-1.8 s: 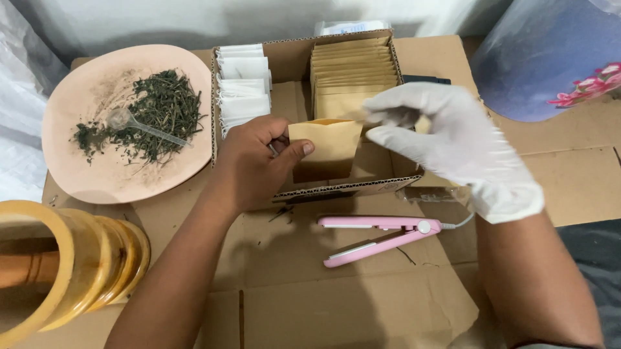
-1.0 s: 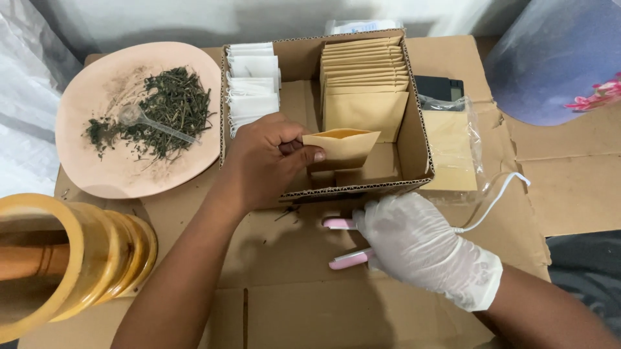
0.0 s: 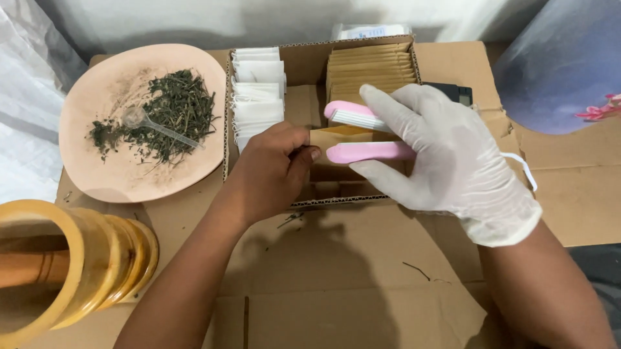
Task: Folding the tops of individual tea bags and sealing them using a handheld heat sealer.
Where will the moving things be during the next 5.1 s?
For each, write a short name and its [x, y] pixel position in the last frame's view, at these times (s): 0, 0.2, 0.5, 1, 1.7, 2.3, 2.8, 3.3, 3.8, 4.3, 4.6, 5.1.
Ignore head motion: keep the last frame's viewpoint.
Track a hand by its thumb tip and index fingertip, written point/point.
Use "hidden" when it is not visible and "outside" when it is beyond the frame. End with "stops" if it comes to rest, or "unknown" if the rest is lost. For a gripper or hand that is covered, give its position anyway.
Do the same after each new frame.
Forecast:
pink handheld heat sealer: [388, 136] [384, 132] [386, 138] [388, 133] [382, 135] [381, 135] [382, 135] [409, 181] [392, 242] stops
left hand: [310, 149]/[301, 166] [314, 152]/[332, 145] [314, 150]/[299, 172] [310, 150]/[311, 168] [311, 155]/[313, 166] [307, 155]/[313, 168] [308, 156]/[313, 167] [311, 156]/[294, 171] [316, 153]/[294, 168] [314, 150]/[311, 160] [314, 153]/[307, 164] [315, 155]/[292, 171]
right hand: [361, 158]/[366, 93] [348, 152]/[363, 100] [367, 168]/[362, 105] [370, 152]/[363, 95] [354, 142]/[354, 108] [350, 146]/[352, 113] [353, 143]/[353, 111] [385, 205]/[363, 136] [468, 202]/[363, 188] [418, 248]/[362, 204] [365, 270]/[358, 229] [372, 149]/[373, 110]

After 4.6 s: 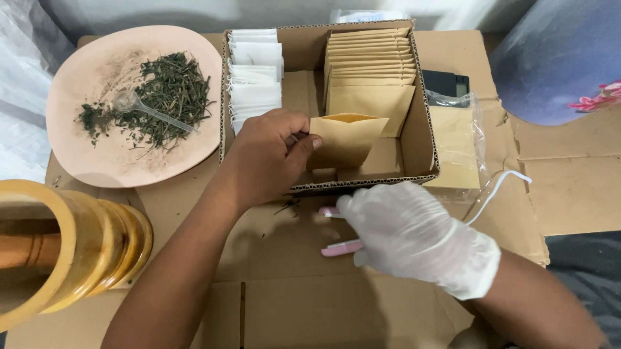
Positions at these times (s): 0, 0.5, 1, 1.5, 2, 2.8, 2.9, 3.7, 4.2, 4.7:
left hand: [312, 138]/[304, 149] [313, 140]/[290, 155] [321, 138]/[325, 133] [317, 140]/[320, 133] [317, 139]/[317, 128] [318, 137]/[315, 133] [318, 136]/[314, 131] [316, 135]/[315, 119] [316, 134]/[316, 126] [317, 131]/[321, 121]
right hand: [361, 257]/[354, 216] [371, 132]/[373, 91] [357, 124]/[361, 109] [354, 131]/[358, 118] [354, 131]/[360, 118] [353, 129]/[352, 111] [352, 126]/[352, 111] [354, 117]/[350, 115] [342, 124]/[346, 113] [344, 128]/[347, 115]

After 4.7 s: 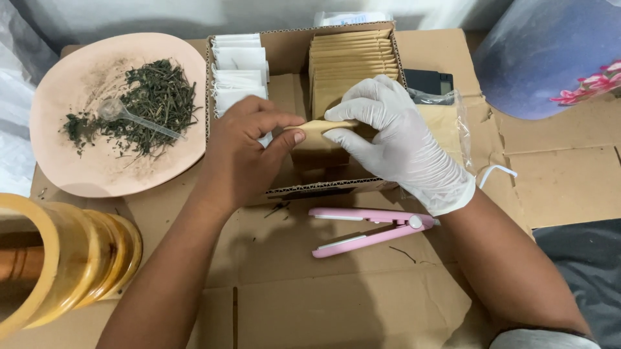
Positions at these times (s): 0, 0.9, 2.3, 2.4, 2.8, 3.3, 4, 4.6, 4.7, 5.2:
left hand: [300, 133]/[304, 123] [306, 139]/[307, 125] [300, 132]/[297, 144] [300, 131]/[292, 147] [298, 129]/[289, 146] [299, 143]/[303, 120] [297, 134]/[298, 139] [297, 136]/[298, 142] stops
right hand: [327, 130]/[328, 116] [328, 130]/[329, 123] [331, 129]/[328, 129] [331, 130]/[329, 129] [329, 128]/[333, 133] [332, 124]/[328, 115] [332, 127]/[331, 125] [357, 269]/[361, 227] [366, 272]/[361, 215] [362, 254]/[348, 206]

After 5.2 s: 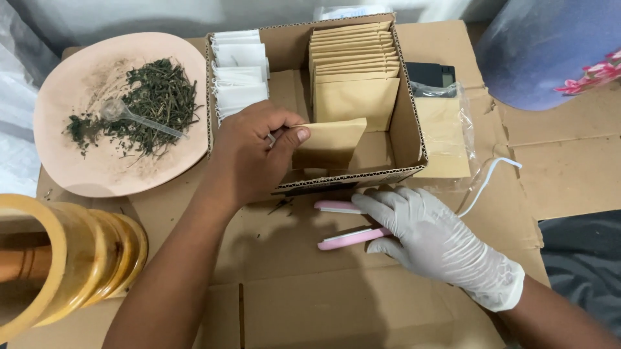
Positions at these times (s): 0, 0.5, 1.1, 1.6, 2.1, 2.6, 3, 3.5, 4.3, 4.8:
brown paper tea sachet: [329, 144] [328, 145] [326, 141] [325, 142] [330, 145] [328, 144] [330, 140] [330, 143] [328, 127] [329, 126]
pink handheld heat sealer: [378, 218] [377, 220] [377, 220] [377, 220] [377, 220] [377, 220] [377, 220] [390, 233] [372, 118] [370, 117]
left hand: [301, 129]/[302, 139] [300, 129]/[301, 139] [302, 129]/[302, 141] [302, 128]/[301, 143] [316, 138]/[320, 134] [314, 138]/[315, 139] [307, 133]/[306, 142] [305, 131]/[308, 139] [301, 133]/[308, 140] [303, 137]/[308, 137]
right hand: [365, 249]/[351, 201] [357, 152]/[361, 130] [346, 131]/[349, 120] [346, 130]/[348, 125] [342, 136]/[341, 133] [345, 133]/[342, 132] [364, 203]/[369, 183] [376, 256]/[369, 219] [335, 148]/[349, 92] [339, 135]/[350, 92]

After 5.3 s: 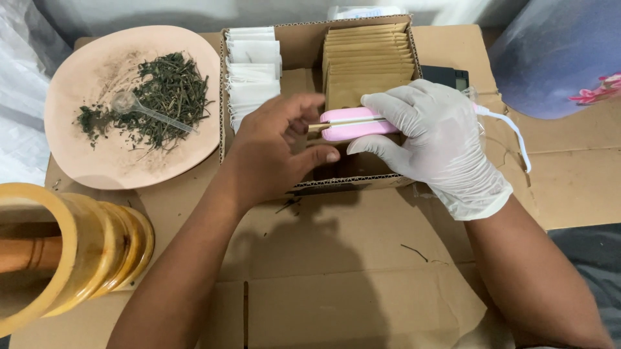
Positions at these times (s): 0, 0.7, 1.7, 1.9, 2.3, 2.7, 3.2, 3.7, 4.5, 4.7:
left hand: [335, 152]/[328, 111] [346, 148]/[336, 127] [338, 139]/[329, 131] [333, 138]/[330, 123] [339, 135]/[326, 122] [345, 135]/[327, 124] [343, 136]/[328, 121] [343, 140]/[328, 120] stops
right hand: [348, 142]/[368, 98] [348, 141]/[371, 110] [357, 133]/[362, 102] [358, 129]/[363, 100] [348, 138]/[368, 76] [352, 136]/[370, 83] [354, 136]/[366, 96] stops

